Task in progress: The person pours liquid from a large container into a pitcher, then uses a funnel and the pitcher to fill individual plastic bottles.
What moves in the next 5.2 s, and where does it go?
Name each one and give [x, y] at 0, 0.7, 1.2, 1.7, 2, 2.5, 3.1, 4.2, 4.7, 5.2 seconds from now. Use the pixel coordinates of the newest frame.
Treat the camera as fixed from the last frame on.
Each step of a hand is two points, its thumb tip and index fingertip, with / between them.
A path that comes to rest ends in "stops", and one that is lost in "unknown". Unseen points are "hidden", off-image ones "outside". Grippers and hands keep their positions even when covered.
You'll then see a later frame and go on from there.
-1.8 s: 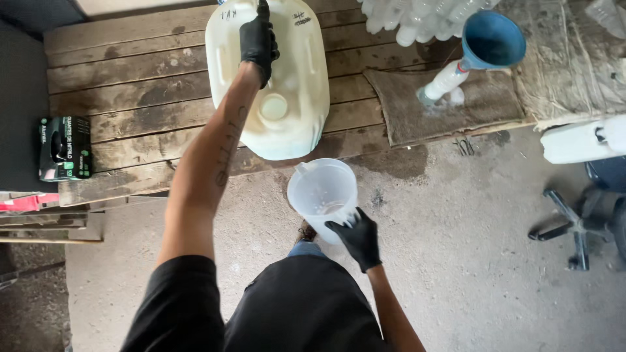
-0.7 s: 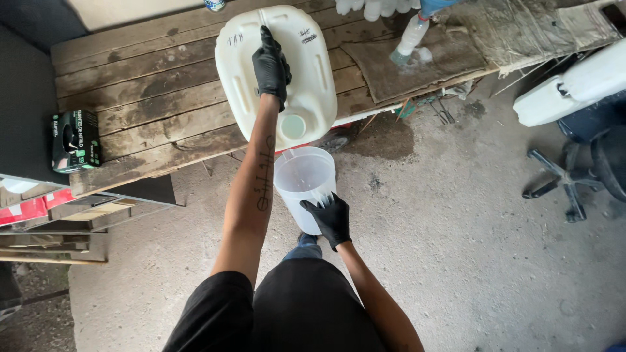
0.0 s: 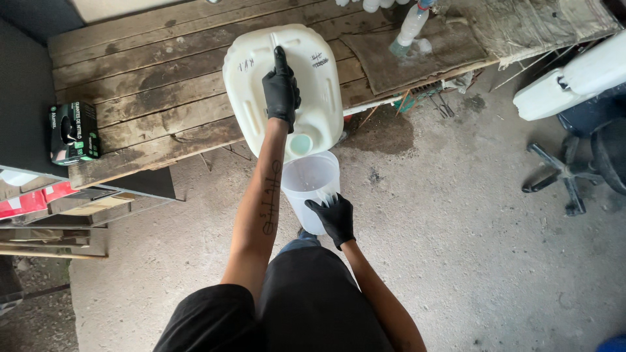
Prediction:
large white plastic jerrycan: [283, 91] [287, 99] [290, 102] stops
translucent plastic pitcher: [311, 186] [313, 193] [314, 196] [315, 198] [316, 200] [316, 202] [316, 203] [317, 209] [319, 212] [315, 206]
left hand: [278, 48]/[283, 82] [289, 73]/[299, 97] [292, 83]/[302, 106] [292, 84]/[299, 109] [293, 88]/[301, 110] [292, 90]/[302, 112] stops
right hand: [307, 203]/[320, 206] [309, 208]/[321, 210] [310, 211]/[323, 214] [310, 213]/[322, 217] [313, 217]/[324, 217] [311, 221]/[323, 221] [311, 223]/[322, 223] [313, 236]/[324, 237] [315, 238]/[327, 242] [312, 229]/[323, 230]

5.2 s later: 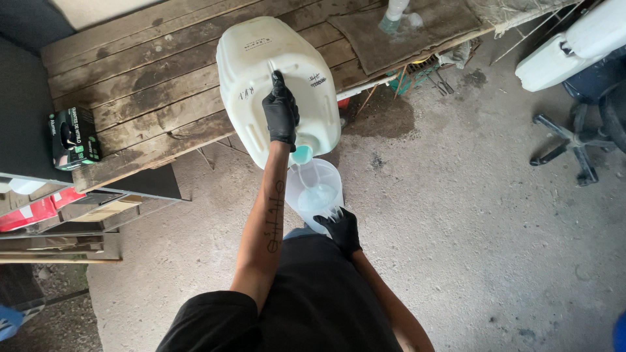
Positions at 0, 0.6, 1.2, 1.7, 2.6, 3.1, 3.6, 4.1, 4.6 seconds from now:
left hand: [280, 78]/[293, 98] [279, 79]/[291, 97] [280, 80]/[292, 98] [278, 79]/[292, 98] [282, 90]/[296, 100] [283, 90]/[298, 99] [284, 92]/[299, 105] [288, 102]/[301, 102] [289, 104]/[303, 111]
right hand: [312, 215]/[323, 216] [311, 212]/[323, 213] [309, 211]/[319, 210] [314, 210]/[324, 210] [319, 220]/[330, 218] [321, 226]/[331, 227] [321, 226]/[331, 228] [320, 223]/[330, 224] [318, 220]/[328, 221]

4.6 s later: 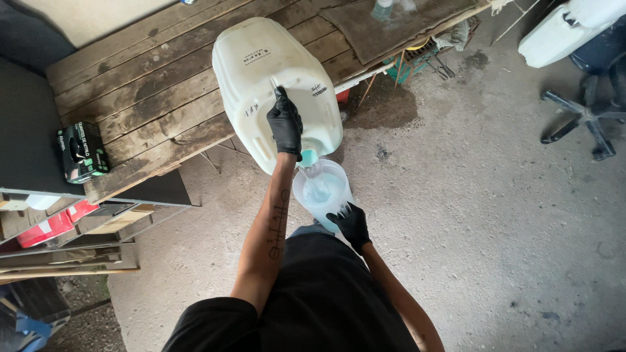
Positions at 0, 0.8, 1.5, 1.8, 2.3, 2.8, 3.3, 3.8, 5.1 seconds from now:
translucent plastic pitcher: [323, 193] [322, 193] [322, 190] [324, 184] [322, 183] [321, 186] [321, 187] [320, 178] [438, 29]
left hand: [284, 99]/[298, 104] [281, 92]/[296, 103] [280, 84]/[294, 102] [279, 86]/[292, 104] [275, 82]/[289, 110] [280, 89]/[292, 116] [280, 93]/[292, 119] [262, 49]/[277, 81] unknown
right hand: [323, 213]/[334, 214] [323, 213]/[333, 214] [321, 213]/[339, 207] [325, 212]/[338, 208] [323, 212]/[342, 202] [321, 215]/[341, 204] [323, 217]/[342, 206] [324, 212]/[343, 199] [453, 56]/[462, 54]

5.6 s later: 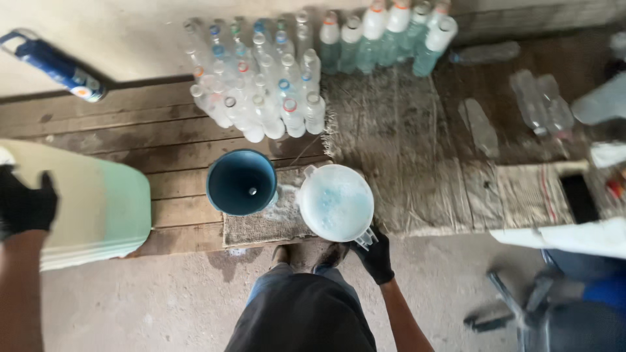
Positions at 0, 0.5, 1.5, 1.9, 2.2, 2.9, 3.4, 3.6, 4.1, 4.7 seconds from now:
large white plastic jerrycan: [68, 203] [47, 204] stops
translucent plastic pitcher: [336, 202] [345, 190] [354, 192] [345, 188] [343, 185] [335, 166] [336, 168] [336, 169] [327, 173] [327, 176]
left hand: [44, 171]/[14, 165] [202, 216]/[200, 202] [251, 201]/[246, 180] [253, 196]/[245, 182] [259, 194]/[255, 187] [268, 193]/[265, 186] [271, 191]/[267, 183] stops
right hand: [347, 243]/[355, 227] [350, 225]/[357, 209] [404, 211]/[383, 208] [404, 187]/[378, 196] [408, 172]/[388, 184] [398, 130]/[386, 152] [399, 126]/[388, 149] [401, 126]/[390, 148] [391, 123]/[382, 146] [389, 125]/[384, 151]

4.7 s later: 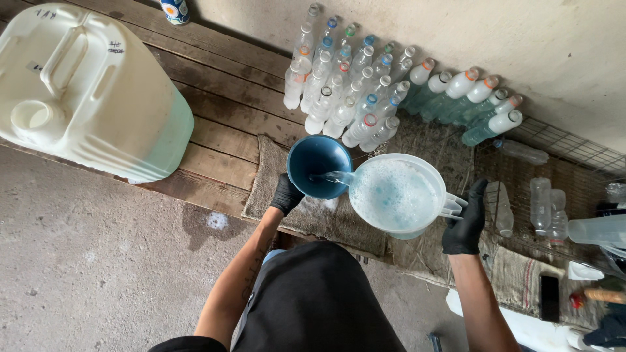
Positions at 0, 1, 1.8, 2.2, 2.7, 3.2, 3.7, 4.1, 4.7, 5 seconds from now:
translucent plastic pitcher: [397, 195] [392, 196] [394, 210] [390, 217] [399, 218] stops
blue funnel: [320, 167] [320, 167] [320, 167] [320, 167] [320, 167] [426, 201] [427, 283] [451, 282] [449, 266] [427, 240]
clear plastic bottle with red neck ring: hidden hidden hidden hidden hidden [366, 167] [460, 135] [469, 119] [477, 120] [477, 120]
left hand: [308, 182]/[308, 175] [308, 184]/[307, 177] [298, 189]/[298, 183] [300, 183]/[300, 170] [302, 177]/[304, 164] [375, 173]/[382, 151] [473, 132]/[473, 118] [482, 118]/[482, 109] [474, 128]/[485, 110] [387, 110]/[394, 106]
right hand: [481, 177]/[460, 195] [467, 182]/[451, 196] [459, 216]/[432, 226] [448, 226]/[423, 230] [402, 193]/[391, 193] [427, 226]/[426, 216] [426, 308]/[419, 299] [451, 302]/[437, 292] [445, 285]/[437, 285] [426, 261]/[419, 261]

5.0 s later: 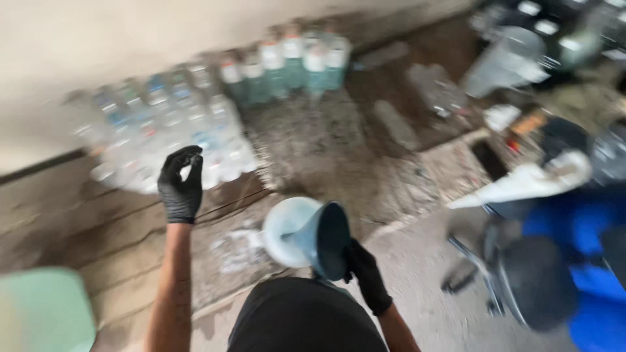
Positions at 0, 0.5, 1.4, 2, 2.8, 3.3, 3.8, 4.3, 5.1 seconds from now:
translucent plastic pitcher: [291, 232] [291, 232] [291, 232] [312, 218] [300, 215] [285, 191] [269, 199] stops
blue funnel: [325, 241] [263, 247] [211, 248] [188, 233] [179, 234] [200, 222] [217, 220] stops
clear plastic bottle with dark neck ring: hidden [166, 185] [203, 245] [209, 248] [218, 252] [227, 247] [250, 244] stops
left hand: [197, 157]/[198, 150] [164, 179]/[131, 165] [219, 247]/[209, 240] [199, 247]/[193, 240] [192, 242]/[187, 238] [207, 238]/[205, 235] [219, 238]/[217, 233] stops
right hand: [346, 250]/[342, 253] [295, 242]/[290, 247] [262, 254]/[258, 242] [353, 193]/[338, 196] [352, 181]/[333, 201] [344, 144]/[326, 172] [313, 135]/[306, 165] [303, 130]/[301, 149] [298, 130]/[298, 149]

